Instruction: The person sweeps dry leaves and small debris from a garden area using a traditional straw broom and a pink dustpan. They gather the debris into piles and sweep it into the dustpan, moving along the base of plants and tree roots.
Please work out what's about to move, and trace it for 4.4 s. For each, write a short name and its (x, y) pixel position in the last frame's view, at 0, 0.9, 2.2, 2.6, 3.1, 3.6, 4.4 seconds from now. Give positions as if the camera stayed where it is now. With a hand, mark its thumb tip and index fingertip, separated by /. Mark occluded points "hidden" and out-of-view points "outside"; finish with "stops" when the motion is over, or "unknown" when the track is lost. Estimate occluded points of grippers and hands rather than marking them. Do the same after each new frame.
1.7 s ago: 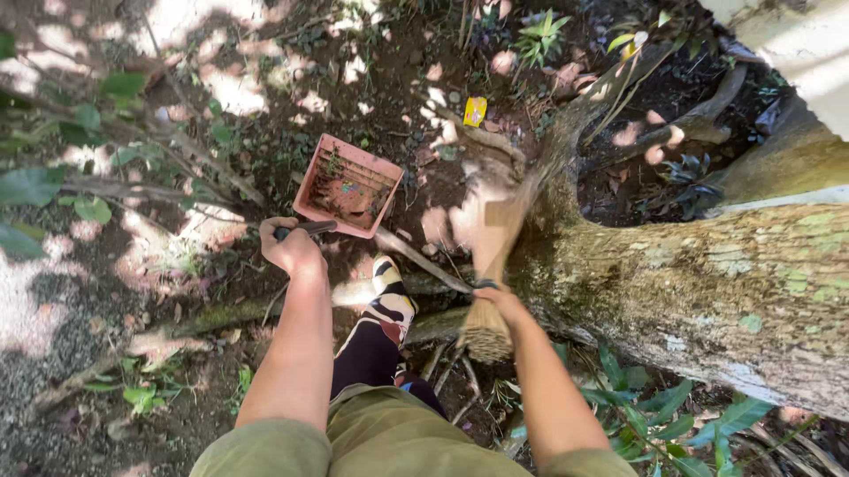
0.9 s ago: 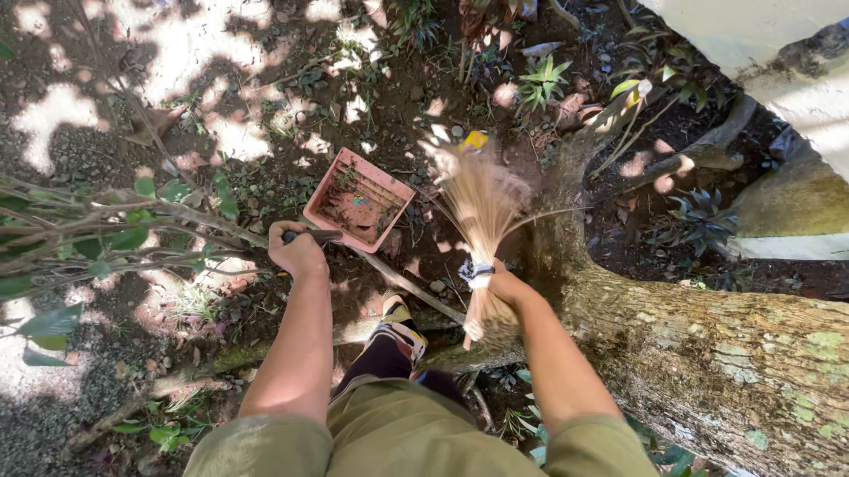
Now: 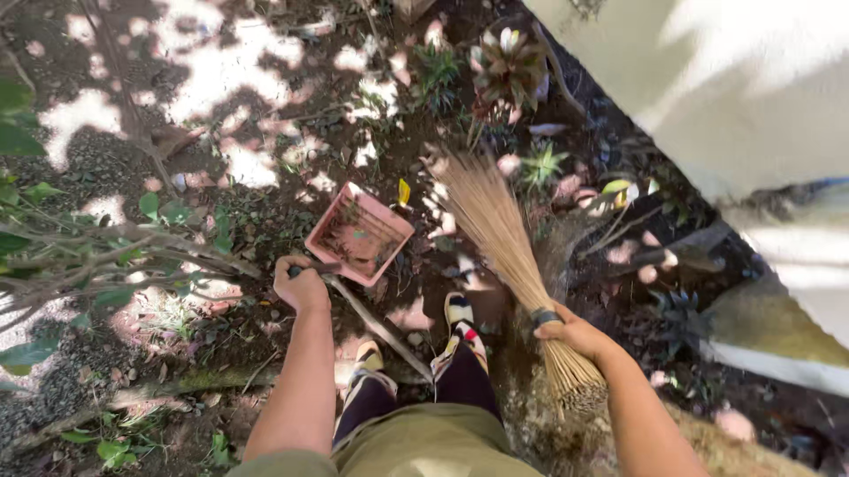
pink dustpan: (358, 235) (342, 249) (346, 243) (338, 224) (316, 222) (341, 246) (431, 350)
straw broom: (515, 265) (470, 229) (449, 219) (443, 194) (418, 170) (429, 154) (407, 217)
yellow wrapper: (403, 192) (403, 205) (286, 146) stops
left hand: (309, 273)/(305, 264) (316, 297)/(310, 290) (324, 296)/(316, 289) (310, 269)/(305, 266) (295, 261)/(288, 254) (346, 288)/(341, 288) (452, 385)/(449, 385)
right hand: (542, 332)/(544, 299) (496, 265)/(492, 264) (505, 259)/(494, 245) (463, 223)/(460, 218) (434, 195)/(439, 204) (487, 154)/(478, 156) (445, 204)/(443, 204)

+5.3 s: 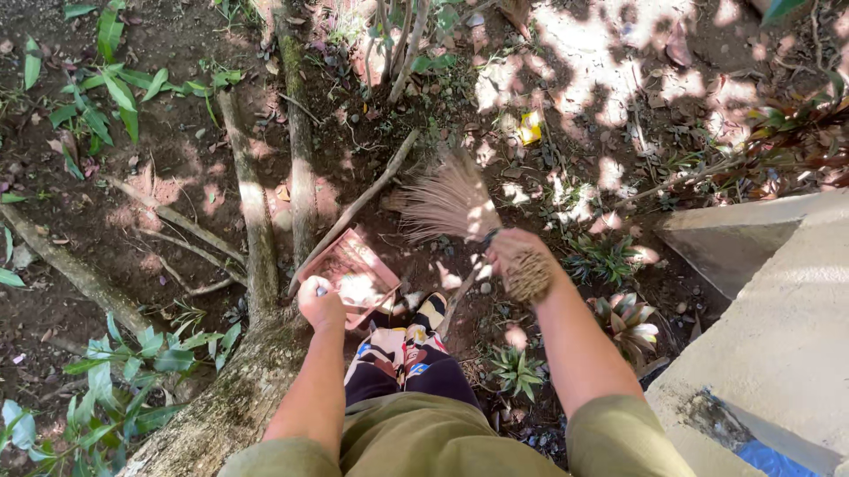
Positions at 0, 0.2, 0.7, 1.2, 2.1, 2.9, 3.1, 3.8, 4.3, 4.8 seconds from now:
pink dustpan: (350, 277) (350, 271) (377, 248) (405, 230) (488, 206) (519, 155) (520, 145) (584, 131) (613, 114) (641, 62)
straw broom: (475, 223) (487, 220) (495, 214) (491, 222) (563, 266) (545, 228) (578, 237) (627, 215) (648, 194) (674, 179)
left hand: (325, 290)/(329, 290) (321, 290)/(322, 291) (342, 267)/(343, 266) (374, 244)/(373, 238) (461, 205)/(467, 205) (494, 146)/(500, 144) (494, 136)/(501, 132) (551, 105)/(559, 99) (575, 84)/(581, 76) (599, 48)/(607, 42)
right hand: (501, 229)/(498, 237) (491, 260)/(496, 244) (500, 249)/(505, 239) (493, 265)/(508, 241) (528, 292)/(531, 286) (523, 265)/(532, 250) (553, 278)/(569, 267) (592, 223)/(596, 223) (621, 203)/(622, 206) (646, 175)/(646, 178)

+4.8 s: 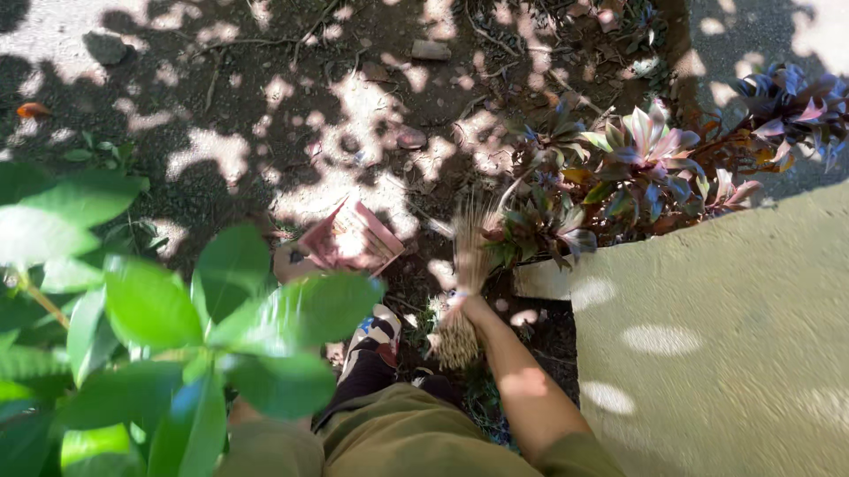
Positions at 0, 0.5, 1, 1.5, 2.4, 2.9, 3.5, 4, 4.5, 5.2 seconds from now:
pink dustpan: (350, 242) (339, 198) (346, 163) (382, 138) (441, 81) (487, 44) (505, 38) (522, 35) (523, 33) (501, 39)
straw broom: (467, 278) (466, 229) (449, 197) (472, 171) (559, 188) (580, 181) (610, 128) (618, 114) (570, 123) (567, 101)
left hand: (307, 266)/(308, 260) (294, 198)/(295, 192) (305, 174)/(303, 164) (338, 143)/(340, 136) (407, 81)/(411, 73) (460, 39)/(469, 29) (475, 30)/(483, 23) (491, 27)/(499, 18) (500, 31)/(507, 24) (478, 33)/(484, 25)
right hand: (441, 304)/(450, 287) (444, 270)/(444, 267) (445, 249)/(457, 241) (469, 206)/(467, 211) (533, 189)/(530, 206) (546, 189)/(548, 201) (578, 157)/(589, 170) (598, 140)/(608, 142) (547, 134)/(563, 142) (550, 120)/(570, 124)

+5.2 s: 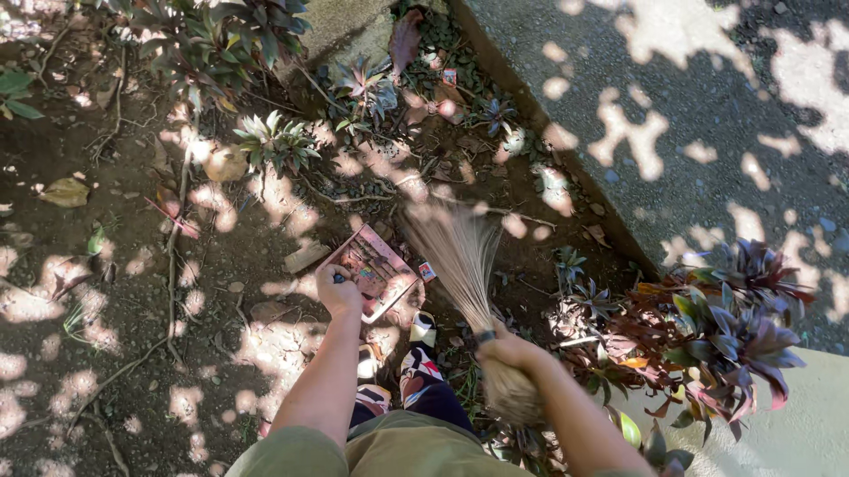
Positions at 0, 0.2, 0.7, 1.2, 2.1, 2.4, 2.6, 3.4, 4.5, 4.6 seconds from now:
pink dustpan: (369, 273) (365, 274) (351, 275) (355, 262) (369, 218) (370, 203) (369, 191) (373, 178) (403, 220) (404, 217)
straw broom: (475, 305) (491, 295) (460, 296) (483, 266) (505, 202) (508, 158) (489, 179) (485, 107) (527, 105) (512, 129)
large dry brown leaf: (405, 41) (405, 41) (405, 41) (405, 41) (405, 41) (405, 41) (405, 41) (389, 48) (384, 59) (384, 59)
left hand: (342, 282)/(344, 276) (339, 285)/(339, 278) (328, 291)/(330, 285) (332, 285)/(331, 278) (341, 241)/(340, 232) (348, 216)/(349, 217) (350, 213)/(349, 208) (357, 210)/(360, 204) (410, 252)/(404, 244) (410, 249)/(404, 241)
right hand: (477, 360)/(489, 315) (532, 356)/(531, 309) (481, 345)/(482, 298) (489, 306)/(497, 267) (559, 250)/(548, 212) (512, 192)/(519, 162) (529, 209)/(518, 181) (529, 135)/(524, 130) (552, 134)/(553, 137) (541, 149)/(531, 138)

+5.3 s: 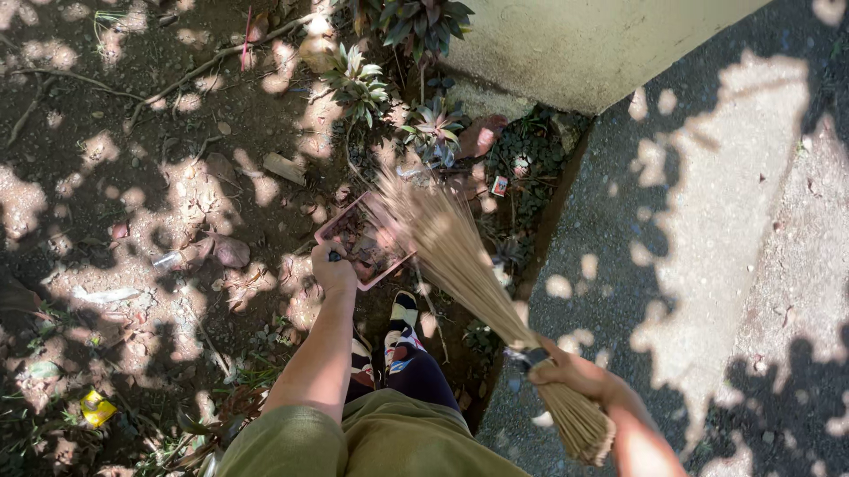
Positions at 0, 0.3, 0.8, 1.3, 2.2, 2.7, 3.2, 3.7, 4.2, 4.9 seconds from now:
pink dustpan: (365, 241) (354, 240) (322, 253) (313, 274) (257, 287) (237, 311) (233, 311) (222, 316) (218, 323) (199, 332)
straw broom: (491, 305) (530, 224) (511, 271) (455, 282) (462, 264) (445, 279) (340, 310) (361, 272) (349, 330) (274, 294)
small red and blue box: (499, 186) (491, 194) (475, 210) (412, 226) (326, 248) stops
crumpled bluish-white plastic: (447, 148) (447, 148) (400, 195) (339, 210) (180, 244) stops
large dry brown leaf: (480, 135) (457, 188) (363, 209) (211, 243) (211, 243) (211, 243) (211, 243) (250, 225) (223, 225) (223, 225)
pale blue plastic strip: (418, 172) (418, 172) (418, 172) (418, 172) (418, 172) (330, 200) (314, 195) (299, 191) (157, 177) (157, 177)
left hand: (339, 263)/(340, 253) (333, 266)/(332, 257) (299, 286)/(299, 282) (296, 299)/(294, 292) (239, 327)/(238, 324) (229, 345)/(222, 343) (237, 332)/(233, 331) (227, 344)/(220, 345) (226, 355)/(216, 353) (210, 365)/(199, 361)
right hand: (532, 365)/(532, 336) (540, 286)/(558, 238) (564, 334)/(549, 288) (485, 338)/(492, 301) (452, 299)/(462, 303) (470, 332)/(475, 311) (381, 350)/(381, 333) (363, 309)/(369, 283) (352, 343)/(358, 360) (290, 318)/(297, 317)

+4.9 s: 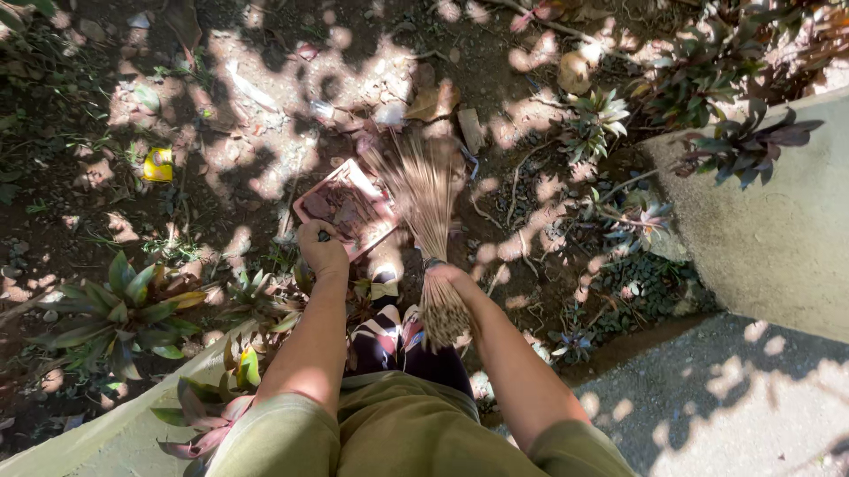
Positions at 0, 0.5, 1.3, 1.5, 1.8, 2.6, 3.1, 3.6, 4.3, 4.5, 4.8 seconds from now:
pink dustpan: (346, 211) (327, 203) (337, 211) (318, 229) (292, 247) (254, 233) (238, 239) (214, 247) (187, 236) (190, 221) (176, 223)
straw broom: (432, 238) (450, 230) (463, 154) (494, 218) (443, 172) (449, 203) (399, 213) (400, 176) (334, 116) (338, 170) (304, 143)
small red and blue box: (423, 246) (423, 246) (423, 246) (423, 246) (400, 186) outside outside stops
left hand: (329, 242)/(329, 234) (315, 235)/(312, 227) (336, 255)/(336, 255) (322, 273)/(322, 272) (303, 295)/(307, 294) (269, 289)/(262, 295) (256, 285)/(253, 289) (232, 297)/(238, 298) (175, 265)/(170, 267) (152, 259)/(147, 260) (145, 255)/(134, 261)
right hand: (433, 270)/(428, 269) (445, 233)/(439, 243) (509, 185)/(505, 193) (537, 210)/(539, 228) (464, 160)/(463, 170) (493, 202)/(494, 225) (426, 207)/(432, 213) (421, 173)/(423, 181) (371, 141)/(370, 146) (366, 156)/(373, 168) (320, 149)/(321, 152)

